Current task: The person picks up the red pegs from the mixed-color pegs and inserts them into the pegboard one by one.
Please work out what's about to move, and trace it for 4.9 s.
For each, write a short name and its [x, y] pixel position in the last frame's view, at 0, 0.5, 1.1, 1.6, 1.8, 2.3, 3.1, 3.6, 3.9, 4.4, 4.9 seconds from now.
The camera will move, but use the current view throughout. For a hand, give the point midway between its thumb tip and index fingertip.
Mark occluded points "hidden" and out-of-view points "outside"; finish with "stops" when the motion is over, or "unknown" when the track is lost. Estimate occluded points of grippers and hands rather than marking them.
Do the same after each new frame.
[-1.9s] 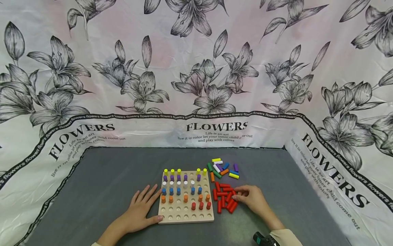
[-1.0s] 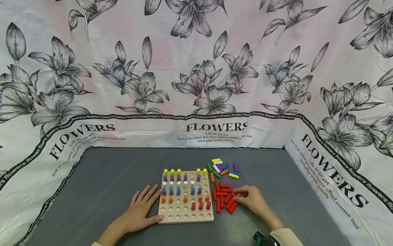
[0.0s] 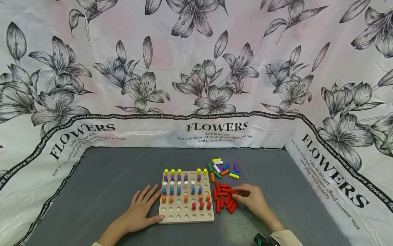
red wooden peg: [233, 192] [231, 191] [224, 190] [216, 191] [213, 192] [206, 194] [196, 198] [192, 200] [189, 201] [188, 202] [188, 204]
right hand: [234, 192] [232, 190] [224, 190] [218, 192] [215, 193] [207, 194] [198, 198] [193, 200] [191, 201] [190, 203] [189, 204]

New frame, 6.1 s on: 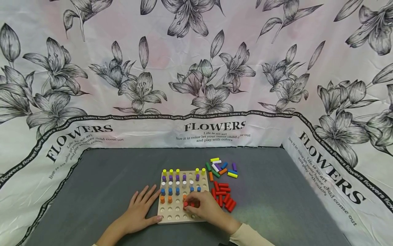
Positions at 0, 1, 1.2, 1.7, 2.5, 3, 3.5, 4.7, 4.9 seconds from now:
right hand: [187, 205] [188, 202] [189, 201] [192, 200] [200, 194] [210, 188] [221, 182] [225, 184] [224, 184]

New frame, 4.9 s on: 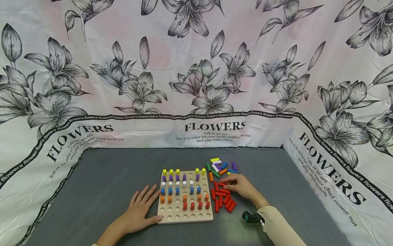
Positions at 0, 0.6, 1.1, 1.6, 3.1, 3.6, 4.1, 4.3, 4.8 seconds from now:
red wooden peg: [223, 184] [223, 185] [223, 184] [223, 184] [209, 186] [204, 187] [202, 187] [201, 187] [198, 189]
right hand: [224, 184] [224, 185] [224, 185] [224, 184] [211, 187] [206, 187] [204, 188] [203, 188] [200, 189]

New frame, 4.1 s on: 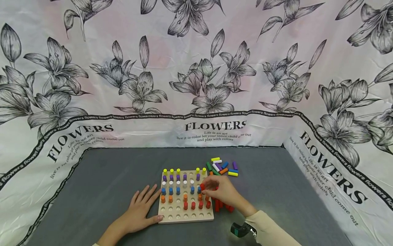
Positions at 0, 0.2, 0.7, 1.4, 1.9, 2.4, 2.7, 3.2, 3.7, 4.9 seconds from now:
red wooden peg: [203, 187] [202, 187] [199, 188] [193, 190] [187, 193] [184, 196] [182, 197] [179, 202] stops
right hand: [204, 188] [203, 188] [201, 189] [194, 191] [189, 193] [186, 197] [184, 199] [181, 203] stops

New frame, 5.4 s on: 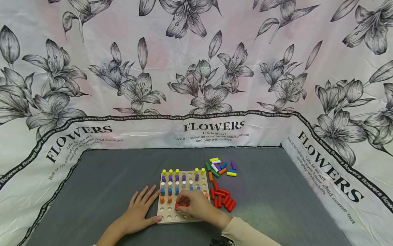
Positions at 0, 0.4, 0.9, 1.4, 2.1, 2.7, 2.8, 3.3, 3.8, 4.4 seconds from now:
right hand: [180, 205] [181, 203] [186, 199] [193, 193] [213, 182] [222, 183] [223, 183] [225, 187] stops

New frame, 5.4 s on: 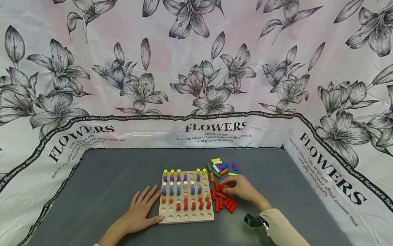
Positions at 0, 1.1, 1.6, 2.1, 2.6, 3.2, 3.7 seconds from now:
red wooden peg: [222, 188] [209, 189] [204, 191] [199, 191] [195, 192] [188, 193] [184, 195]
right hand: [223, 188] [211, 189] [206, 191] [201, 192] [197, 192] [190, 193] [186, 196]

